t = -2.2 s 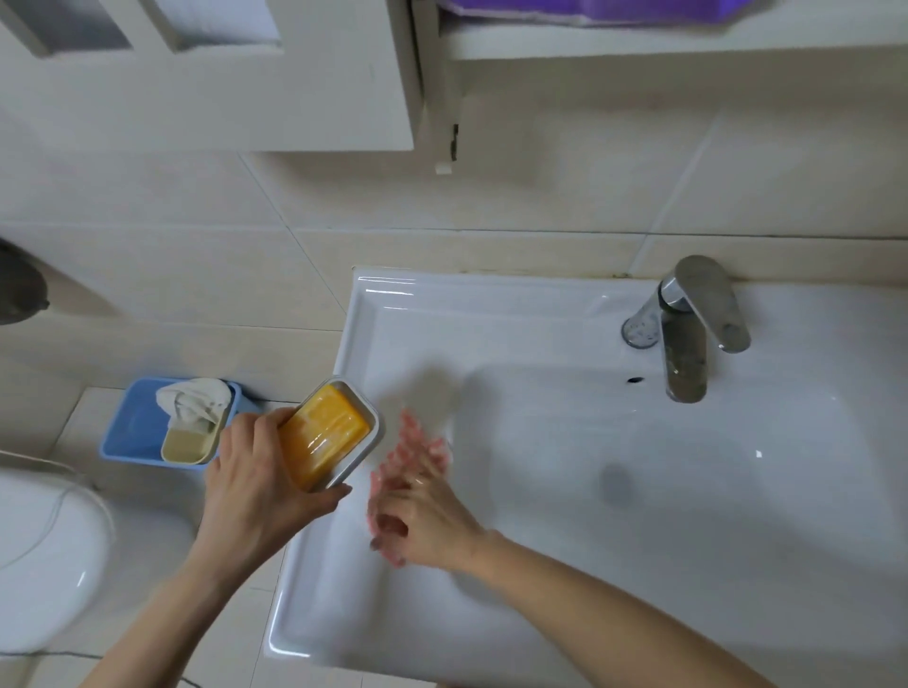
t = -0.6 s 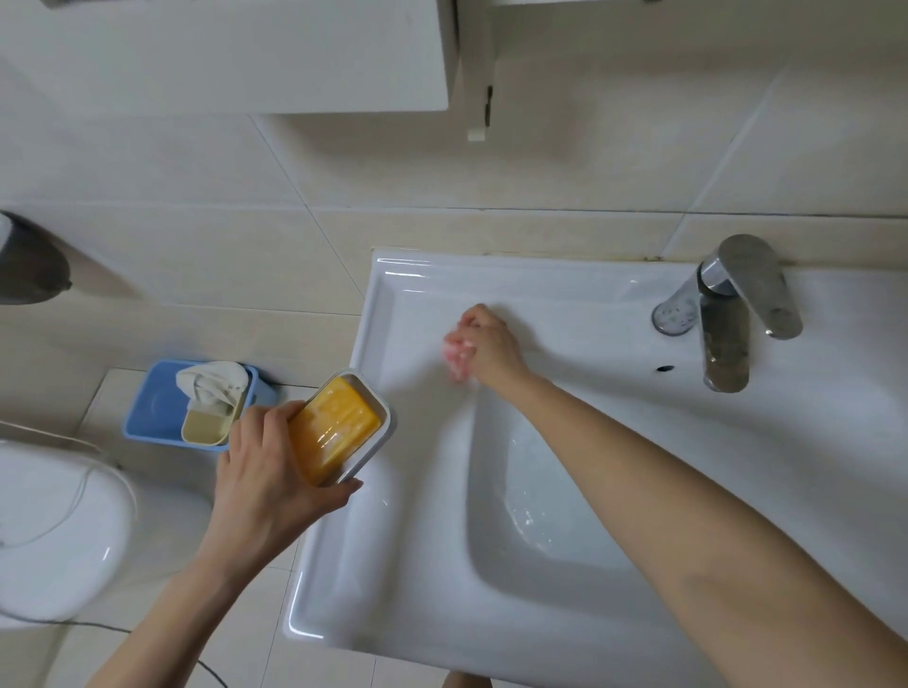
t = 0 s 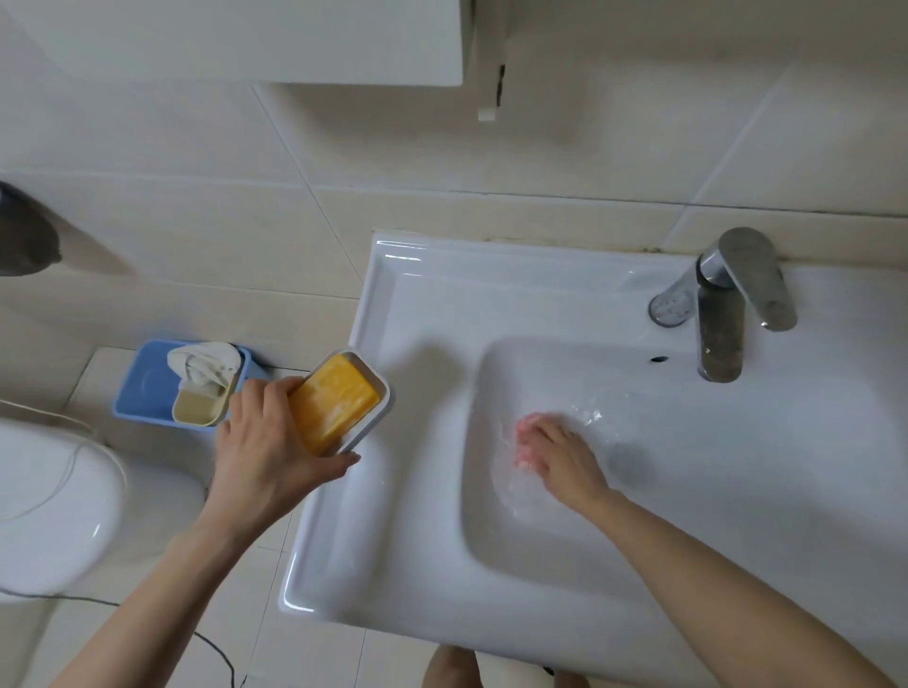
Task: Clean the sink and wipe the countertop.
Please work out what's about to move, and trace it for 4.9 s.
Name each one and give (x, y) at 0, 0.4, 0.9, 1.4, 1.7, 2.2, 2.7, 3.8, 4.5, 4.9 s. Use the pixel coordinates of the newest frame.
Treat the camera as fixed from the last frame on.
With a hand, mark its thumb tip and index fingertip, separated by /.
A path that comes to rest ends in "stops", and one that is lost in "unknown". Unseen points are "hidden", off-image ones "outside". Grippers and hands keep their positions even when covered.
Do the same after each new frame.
white soap dish with orange soap bar: (339, 403) (326, 382) (307, 381) (287, 397) (296, 403) (325, 404) (351, 395) (351, 392) (302, 408) (310, 417)
pink and white zigzag cloth: (532, 438) (527, 450) (429, 328) (380, 414) (357, 473) (365, 534) (558, 483) (581, 310) (398, 339) (381, 455)
left hand: (350, 465)/(295, 383) (346, 441)/(280, 362) (336, 438)/(261, 366) (316, 457)/(240, 380) (327, 461)/(248, 384) (355, 464)/(278, 386) (373, 458)/(304, 377) (367, 456)/(307, 374) (325, 470)/(254, 388) (328, 481)/(267, 399)
right hand: (543, 464)/(525, 440) (537, 464)/(526, 446) (411, 360)/(407, 339) (379, 426)/(366, 423) (349, 502)/(342, 481) (370, 575)/(361, 581) (552, 497)/(545, 477) (572, 313)/(565, 289) (398, 341)/(385, 339) (375, 474)/(360, 476)

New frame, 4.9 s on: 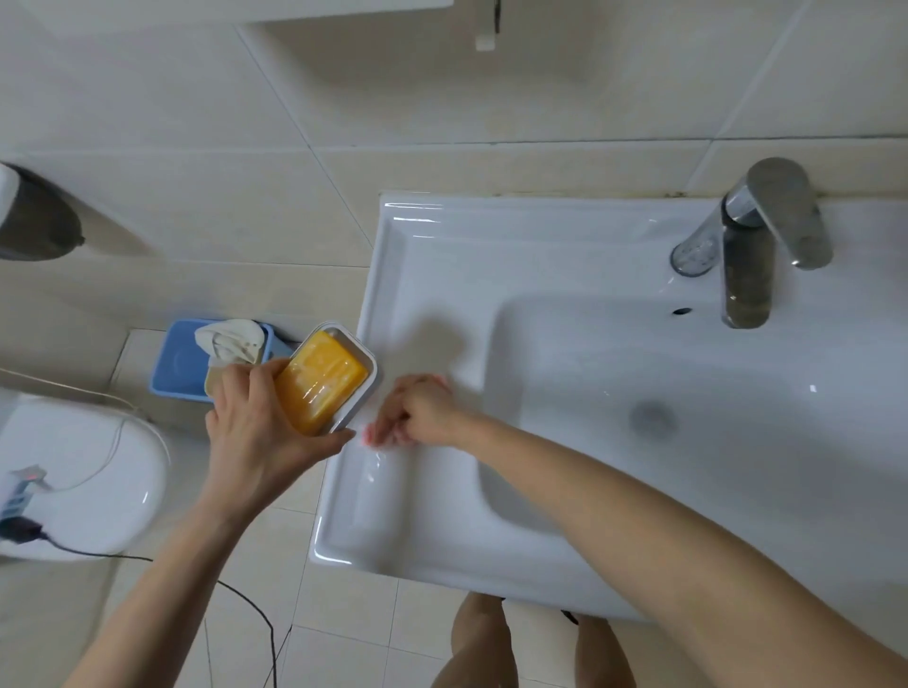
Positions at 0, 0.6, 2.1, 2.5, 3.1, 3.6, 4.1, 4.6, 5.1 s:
white soap dish with orange soap bar: (325, 380) (394, 359) (550, 342) (578, 327) (578, 334) (599, 340) (585, 357) (550, 355) (558, 365)
pink and white zigzag cloth: (399, 417) (483, 524) (758, 266) (790, 258) outside outside outside outside (810, 544)
left hand: (346, 440)/(283, 363) (420, 422)/(352, 342) (572, 399)/(514, 329) (603, 380)/(537, 308) (595, 399)/(544, 309) (606, 408)/(566, 310) (593, 429)/(551, 326) (567, 424)/(520, 327) (571, 438)/(524, 334)
right hand: (393, 435)/(378, 437) (493, 556)/(478, 562) (740, 309)/(737, 274) (828, 291)/(795, 265) outside outside outside outside (786, 587)/(809, 584)

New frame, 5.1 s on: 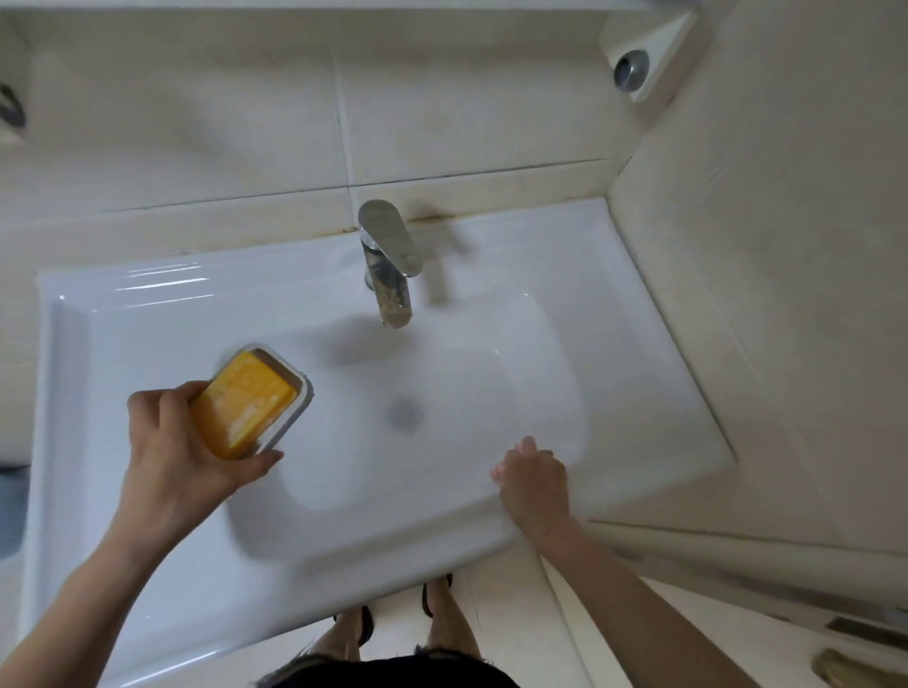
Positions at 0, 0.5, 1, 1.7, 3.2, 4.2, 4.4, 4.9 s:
white soap dish with orange soap bar: (250, 401) (204, 433) (163, 455) (135, 465) (214, 432) (209, 423) (206, 419) (201, 426)
pink and white zigzag cloth: (508, 467) (439, 403) (381, 421) (342, 350) (475, 401) (447, 405) (454, 399) (456, 384)
left hand: (279, 462)/(207, 383) (233, 494)/(158, 417) (205, 507)/(113, 437) (181, 514)/(80, 449) (249, 487)/(174, 413) (243, 479)/(167, 403) (241, 472)/(162, 398) (235, 483)/(148, 408)
right hand: (503, 505)/(511, 496) (422, 440)/(426, 431) (362, 459)/(340, 438) (328, 345)/(329, 339) (477, 423)/(481, 405) (435, 389)/(437, 395) (445, 386)/(437, 380) (468, 377)/(462, 372)

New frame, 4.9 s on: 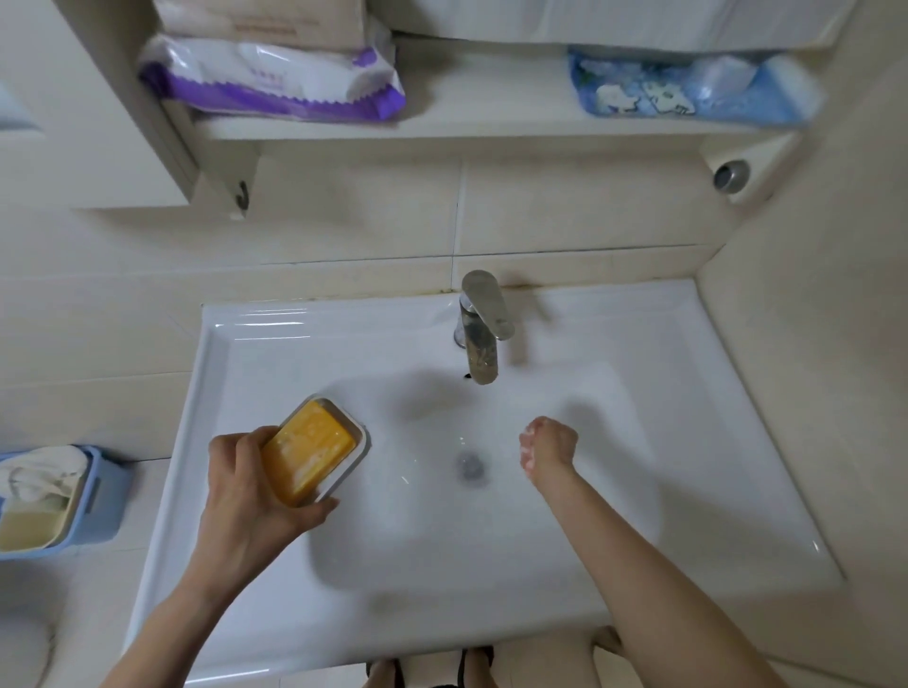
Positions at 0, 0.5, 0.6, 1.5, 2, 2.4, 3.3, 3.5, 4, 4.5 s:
white soap dish with orange soap bar: (312, 450) (296, 453) (291, 453) (279, 473) (260, 478) (252, 485) (402, 315) (542, 65) (522, 70) (503, 66)
pink and white zigzag cloth: (529, 445) (530, 384) (507, 360) (529, 400) (467, 280) (483, 298) (511, 431) (505, 381) (549, 425) (507, 389)
left hand: (331, 507)/(276, 428) (312, 518)/(253, 435) (309, 516)/(249, 435) (288, 548)/(245, 458) (275, 551)/(225, 466) (265, 558)/(211, 467) (409, 418)/(363, 268) (540, 156)/outside (542, 106)/outside (492, 435)/(498, 396)
right hand: (542, 440)/(537, 434) (521, 372)/(527, 367) (504, 362)/(506, 350) (511, 402)/(510, 395) (454, 287)/(489, 249) (483, 339)/(502, 314) (479, 415)/(475, 417) (481, 418)/(485, 384) (516, 419)/(500, 405) (500, 363)/(504, 375)

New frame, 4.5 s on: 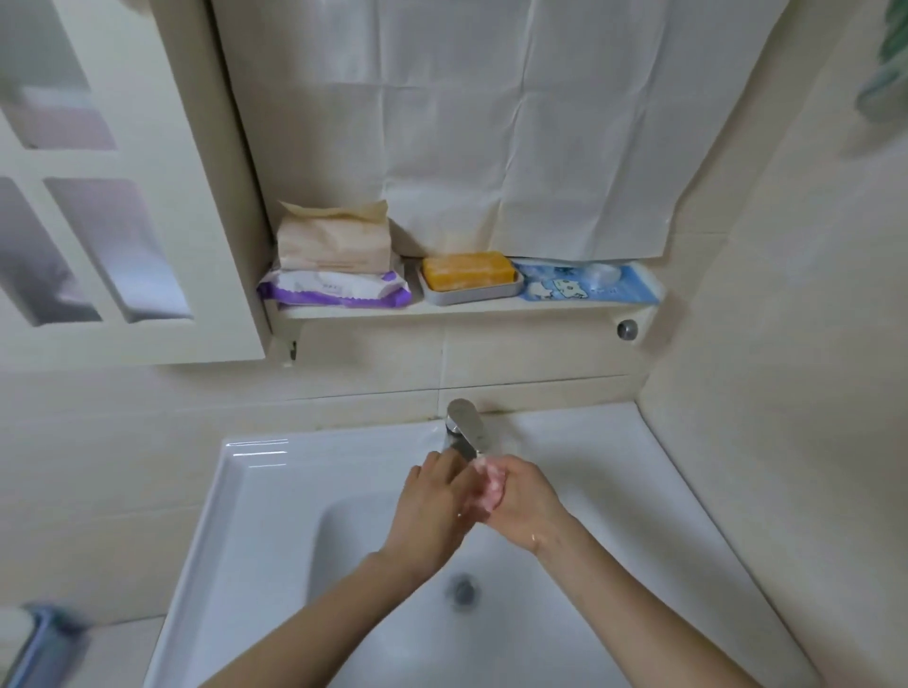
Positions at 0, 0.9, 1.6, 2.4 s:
pink and white zigzag cloth: (487, 485) (478, 485) (465, 484) (505, 470)
left hand: (478, 526)/(480, 491) (467, 478)/(475, 453) (449, 476)/(463, 457) (444, 446)/(472, 435)
right hand: (480, 465)/(483, 472) (474, 486)/(465, 470) (460, 473)/(462, 469) (511, 469)/(505, 458)

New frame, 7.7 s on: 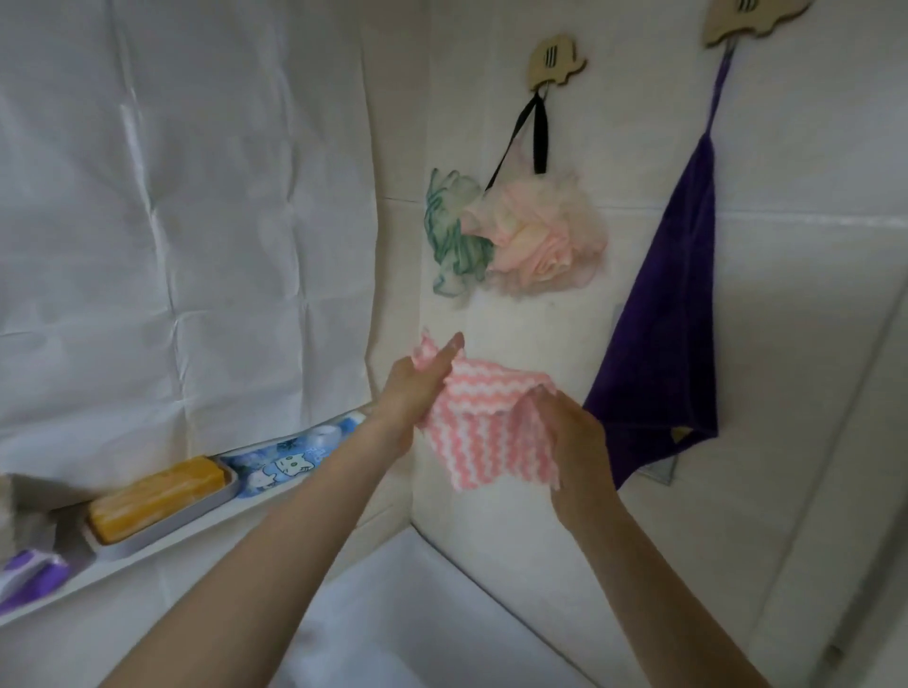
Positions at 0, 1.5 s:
pink and white zigzag cloth: (487, 418) (699, 117)
left hand: (471, 339)/(469, 366) (655, 35)/(690, 26)
right hand: (527, 390)/(521, 411) outside/(755, 4)

